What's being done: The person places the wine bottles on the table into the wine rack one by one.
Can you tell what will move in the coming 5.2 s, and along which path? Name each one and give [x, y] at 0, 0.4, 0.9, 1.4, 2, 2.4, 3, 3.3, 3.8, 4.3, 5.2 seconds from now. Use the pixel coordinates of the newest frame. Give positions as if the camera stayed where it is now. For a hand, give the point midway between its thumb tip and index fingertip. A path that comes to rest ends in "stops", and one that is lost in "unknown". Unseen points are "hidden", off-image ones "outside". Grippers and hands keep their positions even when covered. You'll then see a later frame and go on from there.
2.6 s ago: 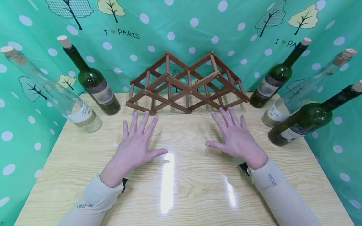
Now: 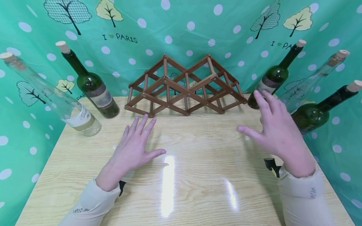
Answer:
dark green wine bottle with blue and white label: [309, 117] [309, 117] [309, 117] [309, 117] [309, 117] [309, 117] [304, 119] [303, 119] [298, 118] [289, 116] [271, 112]
right hand: [247, 110] [264, 106] [290, 99] [325, 91] [347, 93] [337, 101] [339, 104] [335, 104] [326, 103] [316, 100] [295, 94]

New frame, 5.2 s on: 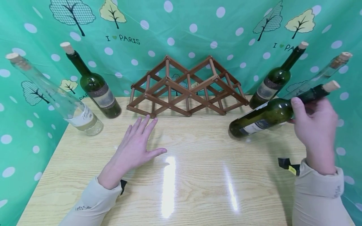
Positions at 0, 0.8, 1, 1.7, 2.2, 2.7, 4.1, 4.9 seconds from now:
dark green wine bottle with blue and white label: [272, 114] [255, 112] [250, 113] [231, 116] [221, 118] [211, 122] [203, 127] [198, 124]
left hand: [158, 135] [160, 133] [162, 133] [167, 131] [171, 132] [179, 133] [182, 135] [177, 132]
right hand: [297, 96] [278, 98] [273, 99] [255, 102] [245, 107] [234, 111] [225, 116] [218, 118]

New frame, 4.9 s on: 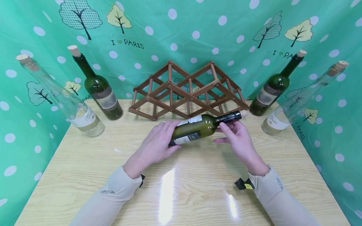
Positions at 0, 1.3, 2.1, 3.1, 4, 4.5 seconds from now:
dark green wine bottle with blue and white label: [199, 127] [191, 128] [191, 134] [191, 141] [191, 144] [193, 143]
left hand: [178, 135] [170, 135] [170, 140] [170, 146] stops
right hand: [219, 121] [214, 132] [209, 135] [207, 136] [208, 141] [210, 142]

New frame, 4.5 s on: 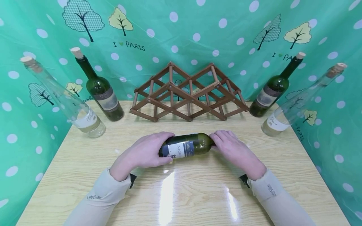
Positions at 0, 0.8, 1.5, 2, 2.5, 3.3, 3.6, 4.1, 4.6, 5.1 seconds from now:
dark green wine bottle with blue and white label: [194, 144] [197, 144] [201, 144] [208, 141] [216, 138] [230, 136] [237, 135] [246, 134] [252, 131] [255, 130]
left hand: [172, 149] [173, 145] [170, 139] [164, 138] [159, 139] [153, 141] [152, 142] unknown
right hand: [210, 143] [215, 144] [221, 146] [227, 146] [234, 145] [248, 145] [255, 146] [264, 147] [270, 147] [271, 147]

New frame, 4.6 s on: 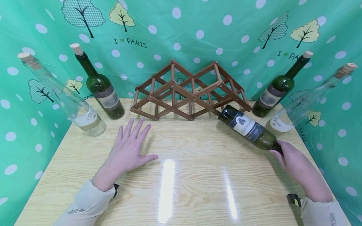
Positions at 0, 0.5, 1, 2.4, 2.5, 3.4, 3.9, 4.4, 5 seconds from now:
dark green wine bottle with blue and white label: [255, 132] [257, 130] [256, 129] [242, 125] [241, 124] [235, 117] [234, 113] [233, 111] [231, 109]
right hand: [273, 148] [274, 148] [271, 148] [253, 143] [251, 142] [243, 132] [241, 128] [240, 125] [238, 121]

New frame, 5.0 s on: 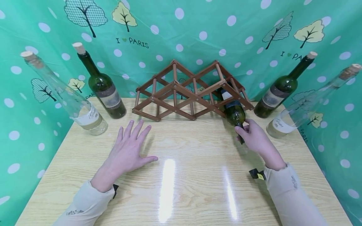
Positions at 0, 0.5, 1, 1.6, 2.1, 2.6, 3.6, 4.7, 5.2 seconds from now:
right hand: [240, 121] [239, 119] [238, 117] [238, 117] [238, 117] [241, 115] [269, 108] [319, 108] [318, 106]

